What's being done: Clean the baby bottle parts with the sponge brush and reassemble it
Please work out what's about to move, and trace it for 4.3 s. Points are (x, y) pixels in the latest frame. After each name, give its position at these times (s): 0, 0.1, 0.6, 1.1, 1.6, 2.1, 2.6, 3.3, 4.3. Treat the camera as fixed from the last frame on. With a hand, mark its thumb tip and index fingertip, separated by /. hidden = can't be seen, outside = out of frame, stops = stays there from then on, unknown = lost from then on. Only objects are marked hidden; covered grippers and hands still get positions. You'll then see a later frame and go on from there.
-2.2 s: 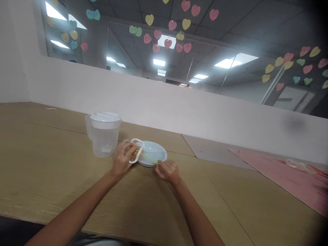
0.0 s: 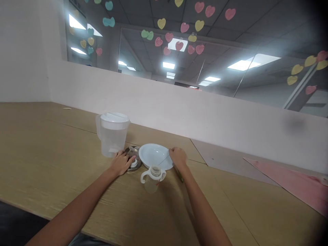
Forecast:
thin wire straw brush: (163, 159) (162, 159) (162, 155) (165, 152) (161, 150) (154, 153) (151, 154) (147, 154) (143, 155)
clear straw with disc and white weight: hidden hidden (130, 151) (132, 153) (144, 160) (146, 161) stops
left hand: (134, 158)/(130, 160) (134, 158)/(131, 160) (130, 153)/(131, 154) (133, 151)/(136, 148) (146, 160)/(151, 158) (148, 162)/(151, 161) stops
right hand: (172, 150)/(171, 153) (170, 149)/(169, 152) (168, 142)/(168, 142) (171, 136)/(169, 135) (172, 130)/(168, 133) (160, 139)/(156, 142) (156, 141)/(151, 145) (151, 148)/(146, 153) (148, 154)/(145, 162)

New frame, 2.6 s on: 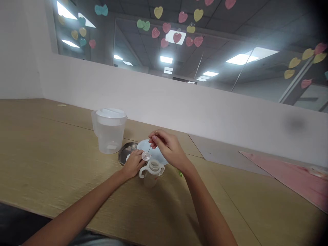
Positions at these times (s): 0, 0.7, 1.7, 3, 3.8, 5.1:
thin wire straw brush: (149, 149) (144, 149) (140, 150) hidden hidden hidden
right hand: (154, 136)/(149, 140) (149, 143)/(144, 148) (146, 149)/(143, 157) (146, 151)/(146, 157) (147, 151)/(146, 155) (143, 146)/(142, 151)

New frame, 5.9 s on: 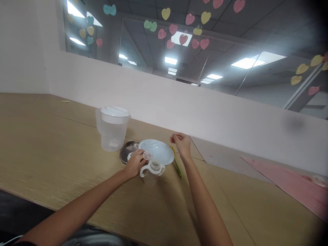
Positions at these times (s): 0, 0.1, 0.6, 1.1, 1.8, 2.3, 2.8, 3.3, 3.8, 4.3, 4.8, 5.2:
thin wire straw brush: (163, 143) (162, 147) (162, 150) hidden hidden hidden hidden hidden hidden (152, 156) hidden hidden
clear straw with disc and white weight: (147, 156) (147, 156) (146, 156) (146, 157) (153, 149) (158, 156) (155, 145) (154, 147) (151, 161) (151, 176) stops
white collar with nipple: (129, 156) (129, 156) (129, 156) (129, 156) (129, 156) (129, 156) (129, 156) (129, 156) (129, 156) (133, 156) (147, 152) hidden
left hand: (149, 157)/(151, 157) (149, 157)/(151, 158) (149, 157)/(151, 157) (149, 157)/(149, 159) (150, 158)/(152, 156) (149, 158)/(153, 156) (143, 152)/(148, 150) (131, 151)/(136, 150) (131, 154)/(136, 152) (131, 152)/(134, 152) (138, 152)/(137, 148) (137, 145)/(137, 145)
right hand: (174, 134)/(173, 135) (173, 140)/(171, 140) (174, 146)/(174, 147) (146, 157)/(143, 155) (154, 152)/(152, 151) (161, 160)/(158, 161) (157, 141)/(155, 142) (155, 142)/(153, 143) (154, 160)/(151, 160) (162, 153)/(156, 157) (143, 156)/(140, 145) (140, 156)/(136, 143)

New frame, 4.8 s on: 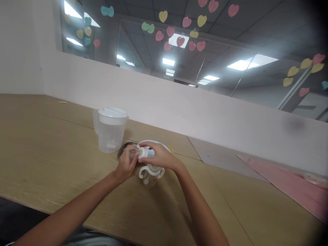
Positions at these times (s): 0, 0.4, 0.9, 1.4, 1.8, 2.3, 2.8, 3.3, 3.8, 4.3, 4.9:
white collar with nipple: (143, 152) (142, 151) (146, 148) (145, 146) (153, 145) (161, 157) (156, 163) (155, 163) stops
left hand: (136, 153)/(135, 149) (135, 146)/(135, 146) (135, 147)/(134, 146) (135, 150)/(134, 150) (137, 152)/(137, 145) (153, 177)/(152, 155) (153, 176)/(152, 155) (153, 175)/(151, 159) (154, 175)/(152, 159) (154, 172)/(152, 158) (154, 173)/(152, 155)
right hand: (141, 157)/(138, 146) (138, 156)/(134, 144) (138, 152)/(137, 140) (140, 150)/(138, 140) (149, 148)/(145, 143) (157, 155)/(159, 151) (157, 159)/(155, 158) (148, 153)/(160, 158) (154, 168)/(150, 158) (157, 169)/(148, 160) (146, 162)/(154, 159)

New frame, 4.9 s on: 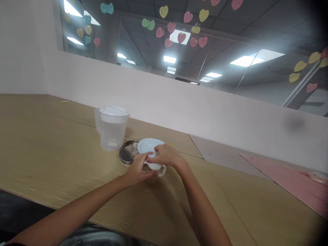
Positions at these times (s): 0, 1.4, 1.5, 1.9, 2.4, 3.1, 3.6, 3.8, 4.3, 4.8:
clear dome bottle cap: (135, 148) (135, 148) (135, 148) (134, 148) (130, 142) (153, 148) (155, 154) stops
left hand: (155, 171)/(153, 153) (134, 149)/(136, 145) (135, 150)/(135, 146) (136, 151)/(136, 145) (132, 142)/(126, 136) (151, 167)/(147, 145) (154, 171)/(153, 158) (154, 171)/(153, 158) stops
right hand: (147, 160)/(155, 157) (150, 167)/(150, 151) (149, 164)/(150, 150) (155, 141)/(154, 145) (153, 142)/(155, 146) (156, 152)/(150, 141) (160, 160)/(154, 151) (160, 163)/(154, 151) stops

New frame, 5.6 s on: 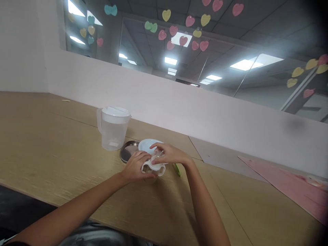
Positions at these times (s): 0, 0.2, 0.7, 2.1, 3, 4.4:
right hand: (152, 163)/(150, 150) (153, 160)/(151, 150) (154, 159)/(153, 151) (154, 159)/(152, 152) (157, 152)/(156, 146) (149, 161)/(156, 159)

